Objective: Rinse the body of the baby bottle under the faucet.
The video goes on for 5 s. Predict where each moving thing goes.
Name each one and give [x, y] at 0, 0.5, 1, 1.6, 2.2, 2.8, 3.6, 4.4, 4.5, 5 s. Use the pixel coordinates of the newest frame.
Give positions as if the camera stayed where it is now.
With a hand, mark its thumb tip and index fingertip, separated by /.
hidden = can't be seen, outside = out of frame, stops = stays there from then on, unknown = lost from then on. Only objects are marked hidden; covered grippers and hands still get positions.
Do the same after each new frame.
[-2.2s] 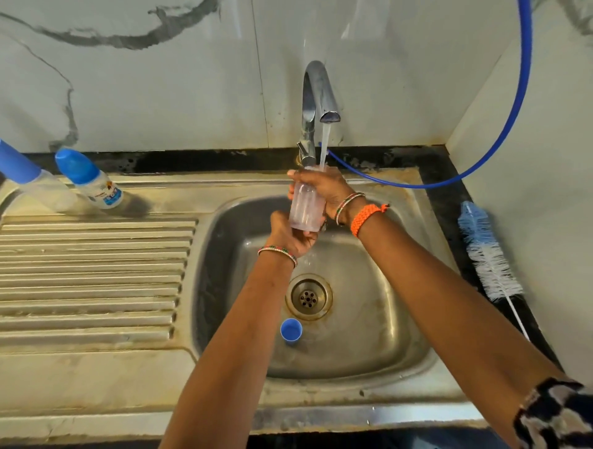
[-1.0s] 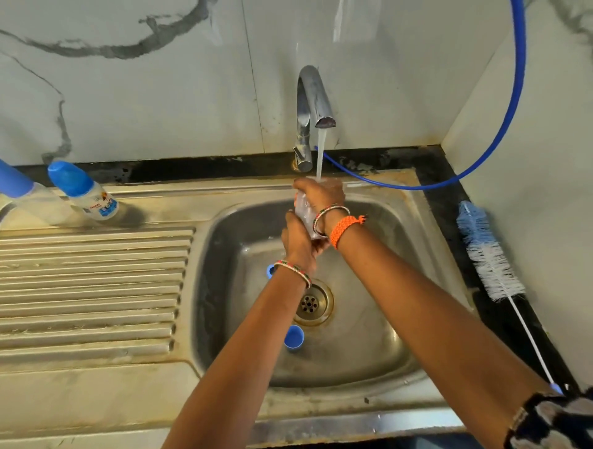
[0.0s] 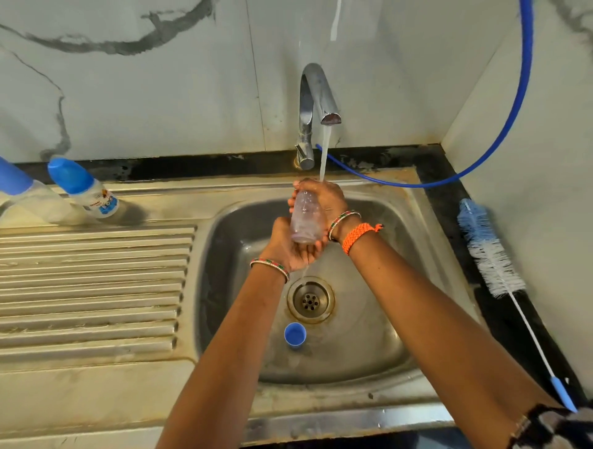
clear baby bottle body: [307, 216] [297, 212] [313, 215] [308, 224] [304, 235] [307, 230] [305, 237] [298, 211] [297, 218] [322, 218]
left hand: [295, 220]/[324, 228] [291, 215]/[313, 227] [275, 219]/[288, 221] [292, 224]/[300, 229] [274, 226]/[284, 228] [276, 231]/[289, 234] [273, 233]/[283, 238] [286, 209]/[304, 223] [280, 219]/[298, 232] [297, 232]/[311, 228]
right hand: [292, 186]/[294, 188] [289, 204]/[284, 196] [301, 194]/[310, 190] [300, 226]/[308, 202] [301, 229]/[309, 209] [304, 213]/[295, 233] [300, 230]/[314, 214] [309, 199]/[297, 215] [314, 195]/[306, 205] [314, 223]/[333, 198]

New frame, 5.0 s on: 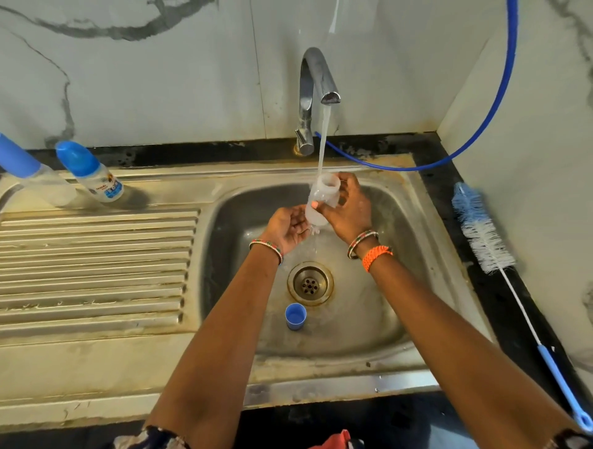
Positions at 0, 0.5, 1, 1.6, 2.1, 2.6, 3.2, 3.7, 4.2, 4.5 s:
clear baby bottle body: [322, 200] [316, 195] [307, 224] [319, 189] [307, 196] [317, 203] [306, 201] [306, 203] [319, 198] [324, 185]
left hand: [297, 215]/[311, 211] [269, 219]/[280, 220] [271, 219]/[284, 220] [271, 193]/[290, 205] [279, 209]/[290, 215] [279, 213]/[291, 215] [292, 187]/[317, 207] [299, 215]/[321, 228] [311, 179]/[309, 193] [335, 177]/[312, 173]
right hand: [314, 204]/[332, 180] [307, 207]/[324, 186] [304, 226]/[315, 204] [322, 172]/[300, 193] [298, 195]/[304, 177] [305, 201]/[315, 187] [298, 171]/[298, 174] [286, 171]/[293, 178] [315, 179]/[310, 186] [333, 182]/[320, 199]

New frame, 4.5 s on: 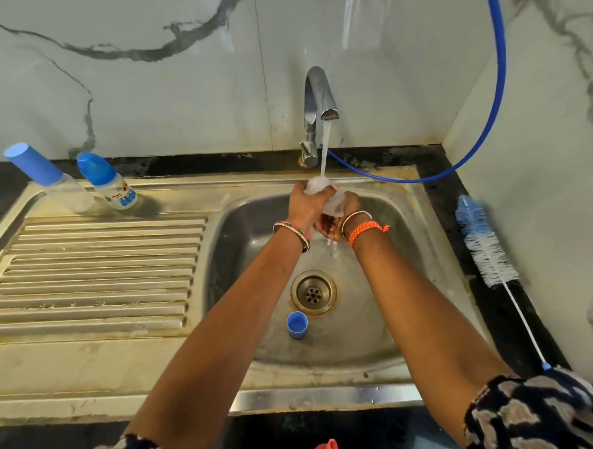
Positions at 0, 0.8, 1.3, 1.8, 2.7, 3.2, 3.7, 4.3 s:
clear baby bottle body: [326, 196] [310, 221] [321, 208] [325, 202] [320, 207] [307, 217] [320, 216] [320, 205]
left hand: [337, 188]/[314, 184] [281, 209]/[283, 203] [277, 211]/[281, 208] [278, 216]/[283, 212] [268, 220]/[280, 221] [272, 221]/[284, 222] [271, 226]/[282, 223] [275, 224]/[285, 223]
right hand: [336, 194]/[322, 210] [301, 220]/[312, 204] [309, 218]/[319, 203] [313, 210]/[333, 194] [326, 193]/[299, 210] [300, 215]/[307, 196] [308, 221]/[319, 198] [324, 195]/[302, 209]

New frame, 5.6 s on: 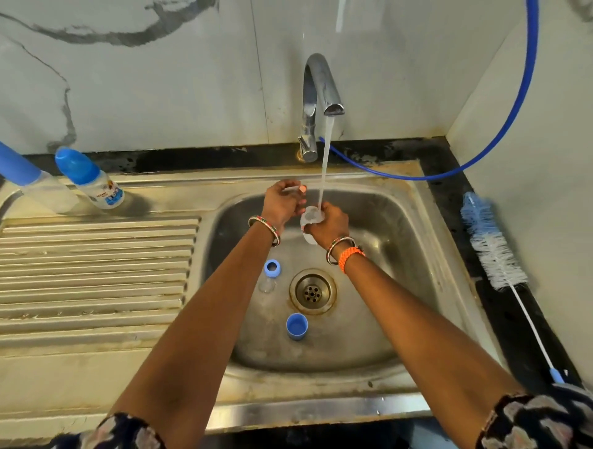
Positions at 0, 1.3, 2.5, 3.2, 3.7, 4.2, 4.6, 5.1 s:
clear baby bottle body: [311, 224] [332, 207] [310, 183] [301, 191] [291, 222] [214, 238] outside outside
left hand: [303, 191]/[302, 187] [328, 197]/[340, 202] [278, 227]/[281, 228] [265, 214]/[274, 219] [294, 239]/[282, 219] [163, 269]/[160, 251] outside outside
right hand: [303, 222]/[310, 213] [326, 200]/[317, 207] [301, 184]/[317, 168] [315, 200]/[300, 200] [310, 231]/[302, 231] [181, 267]/[201, 241] outside outside

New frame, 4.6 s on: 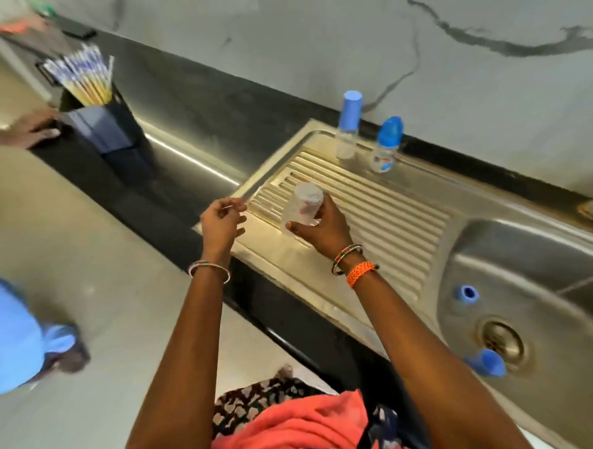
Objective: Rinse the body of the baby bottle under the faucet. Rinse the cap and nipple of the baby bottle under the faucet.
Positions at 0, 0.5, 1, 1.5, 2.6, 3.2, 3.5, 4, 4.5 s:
clear baby bottle body: [302, 208] [243, 210] [239, 218] [239, 218] hidden hidden hidden hidden hidden
left hand: [236, 212]/[241, 201] [210, 220]/[215, 209] [214, 199]/[215, 194] [532, 250]/[535, 250] outside outside outside [463, 282]/[473, 283] [442, 294]/[448, 287]
right hand: [285, 225]/[305, 199] [231, 224]/[246, 197] [294, 219]/[311, 181] [551, 283]/[554, 282] [569, 278]/[569, 270] [567, 277]/[571, 269] [566, 275]/[564, 266] [491, 330]/[490, 326] [480, 307]/[473, 291]

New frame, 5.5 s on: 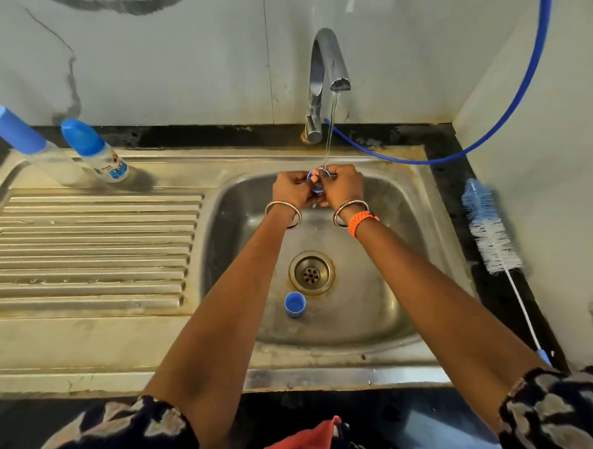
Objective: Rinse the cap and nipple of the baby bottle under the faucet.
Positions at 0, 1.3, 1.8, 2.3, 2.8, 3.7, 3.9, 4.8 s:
blue bottle collar ring: [318, 181] [322, 166] [318, 158] [318, 169] [312, 161] [315, 170] [311, 179] [321, 158]
left hand: [314, 182]/[318, 181] [321, 164]/[325, 156] [316, 165]/[314, 161] [318, 175]/[321, 179] [301, 153]/[320, 156] [319, 170]/[318, 159] [322, 187]/[317, 166] [329, 176]/[327, 164]
right hand: [316, 171]/[313, 176] [324, 169]/[325, 178] [324, 159]/[323, 159] [327, 164]/[325, 169] [322, 174]/[316, 154] [331, 149]/[317, 165] [322, 176]/[320, 176] [323, 124]/[313, 153]

